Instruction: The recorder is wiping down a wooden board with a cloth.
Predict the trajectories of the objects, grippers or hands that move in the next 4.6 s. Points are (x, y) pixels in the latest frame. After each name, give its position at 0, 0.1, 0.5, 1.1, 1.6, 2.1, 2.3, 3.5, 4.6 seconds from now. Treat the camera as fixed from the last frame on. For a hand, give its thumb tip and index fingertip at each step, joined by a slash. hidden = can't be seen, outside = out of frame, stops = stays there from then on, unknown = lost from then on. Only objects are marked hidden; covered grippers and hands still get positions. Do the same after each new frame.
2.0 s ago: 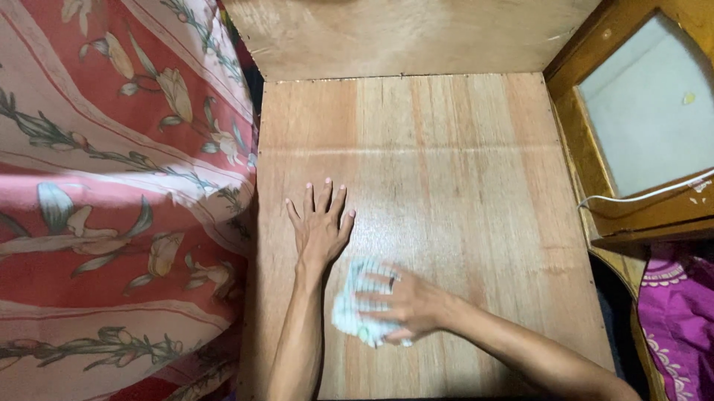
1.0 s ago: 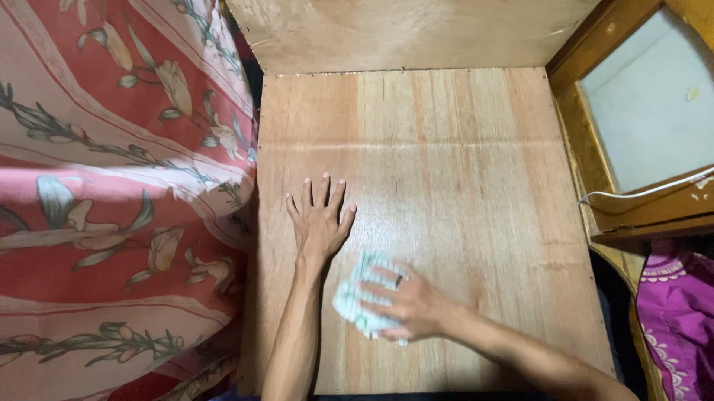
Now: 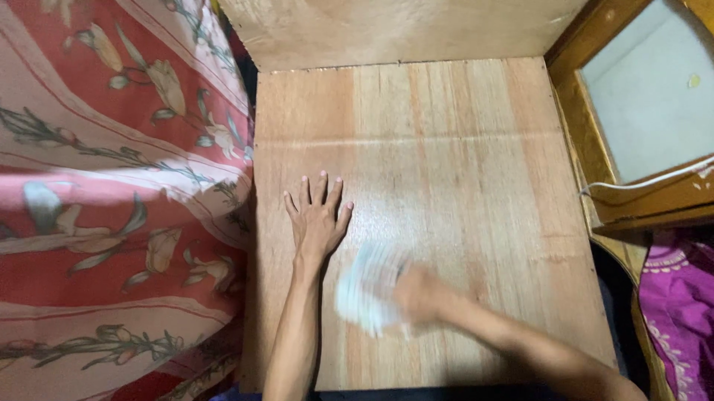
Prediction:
white and green checked cloth: (371, 290) (375, 288) (370, 286) (368, 303) (370, 303) (371, 304) (441, 180) (407, 222) (373, 289)
right hand: (372, 303)/(357, 272) (386, 310)/(364, 281) (373, 259)/(377, 233) (370, 306)/(355, 271) (380, 339)/(359, 313) (380, 306)/(364, 269) (416, 214)/(422, 186) (393, 249)/(400, 212) (391, 293)/(386, 260)

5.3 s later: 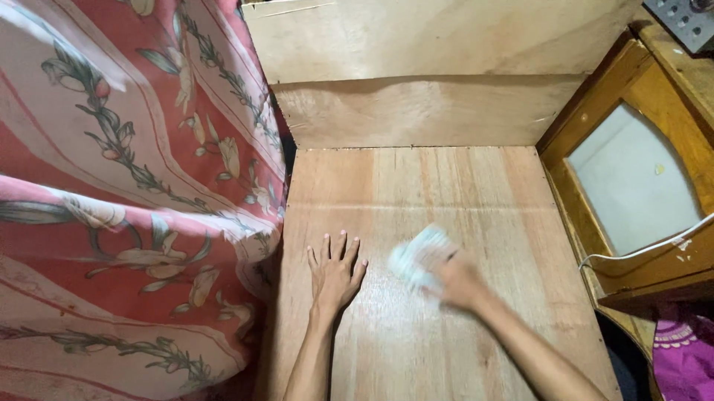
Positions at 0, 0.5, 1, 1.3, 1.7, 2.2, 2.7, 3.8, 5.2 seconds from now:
white and green checked cloth: (422, 260) (410, 283) (414, 274) (394, 309) (426, 253) (435, 241) (467, 236) (412, 269) (439, 238)
right hand: (417, 283)/(418, 260) (409, 306)/(396, 278) (410, 302)/(405, 270) (404, 343)/(390, 308) (415, 283)/(411, 252) (413, 281)/(412, 250) (449, 263)/(454, 237) (403, 298)/(405, 264) (423, 264)/(426, 237)

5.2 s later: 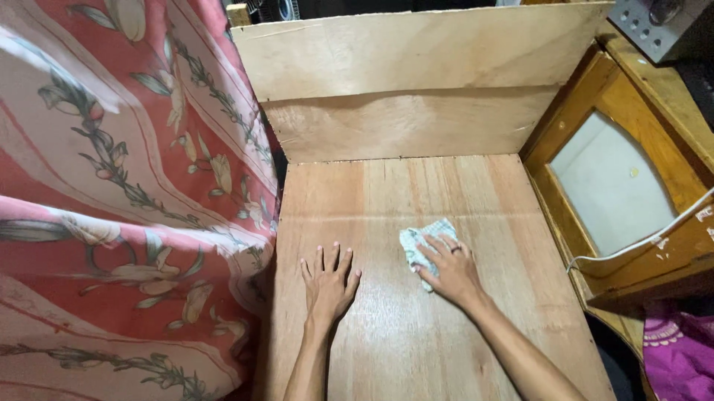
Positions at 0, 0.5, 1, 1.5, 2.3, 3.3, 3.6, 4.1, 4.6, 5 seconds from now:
white and green checked cloth: (427, 247) (426, 253) (419, 267) (426, 263) (388, 334) (381, 347) (440, 250) (429, 269) (426, 273) (386, 342)
right hand: (413, 273)/(415, 247) (410, 287)/(411, 260) (413, 303)/(403, 274) (424, 287)/(419, 263) (407, 336)/(400, 297) (397, 338)/(392, 309) (430, 272)/(430, 247) (425, 293)/(426, 266) (419, 301)/(420, 274) (393, 381)/(377, 347)

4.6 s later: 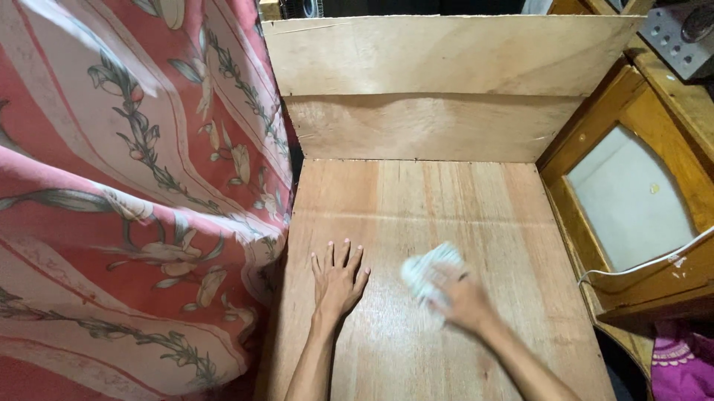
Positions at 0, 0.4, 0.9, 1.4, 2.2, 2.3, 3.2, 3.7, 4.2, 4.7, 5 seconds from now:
white and green checked cloth: (433, 277) (390, 343) (386, 359) (385, 356) (433, 266) (394, 325) (455, 259) (457, 259) (457, 256) (450, 255) (386, 348)
right hand: (425, 304)/(427, 277) (395, 382)/(381, 347) (396, 386)/(379, 354) (394, 392)/(375, 365) (426, 287)/(427, 257) (393, 364)/(383, 319) (430, 288)/(433, 260) (439, 277)/(446, 251) (437, 279)/(444, 254) (437, 273)/(441, 248) (397, 375)/(378, 340)

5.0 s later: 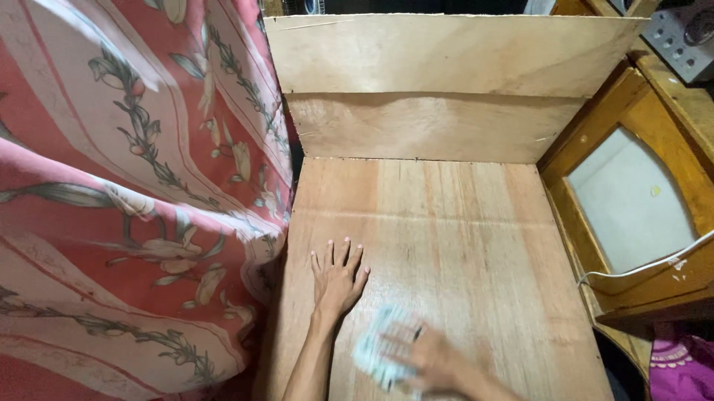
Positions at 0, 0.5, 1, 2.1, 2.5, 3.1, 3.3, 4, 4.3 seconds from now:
white and green checked cloth: (386, 346) (382, 357) (376, 355) (410, 299) (381, 360) (400, 316) (442, 266) (376, 364) (447, 260)
right hand: (396, 374)/(378, 339) (392, 388)/(376, 363) (390, 383)/(373, 350) (414, 339)/(401, 299) (392, 395)/(371, 364) (406, 353)/(390, 324) (430, 291)/(436, 263) (393, 377)/(375, 349) (427, 284)/(434, 258)

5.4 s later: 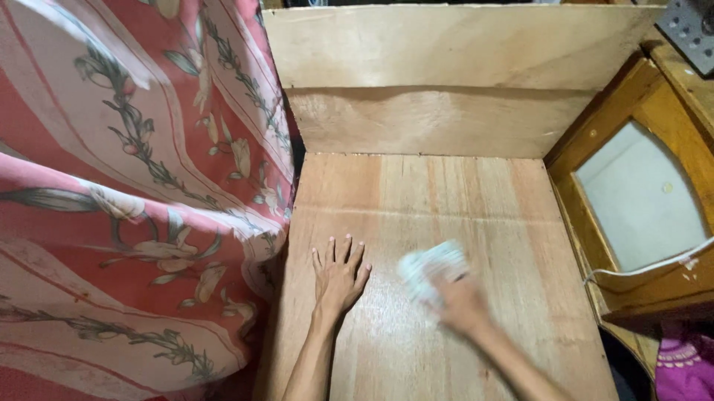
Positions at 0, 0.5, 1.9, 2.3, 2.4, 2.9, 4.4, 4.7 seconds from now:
white and green checked cloth: (431, 273) (427, 273) (447, 258) (412, 317) (462, 264) (445, 261) (446, 255) (384, 354)
right hand: (425, 282)/(426, 282) (417, 303)/(417, 271) (437, 280)/(439, 255) (412, 341)/(406, 315) (444, 292)/(447, 266) (438, 284)/(438, 258) (429, 282)/(431, 256) (397, 391)/(374, 363)

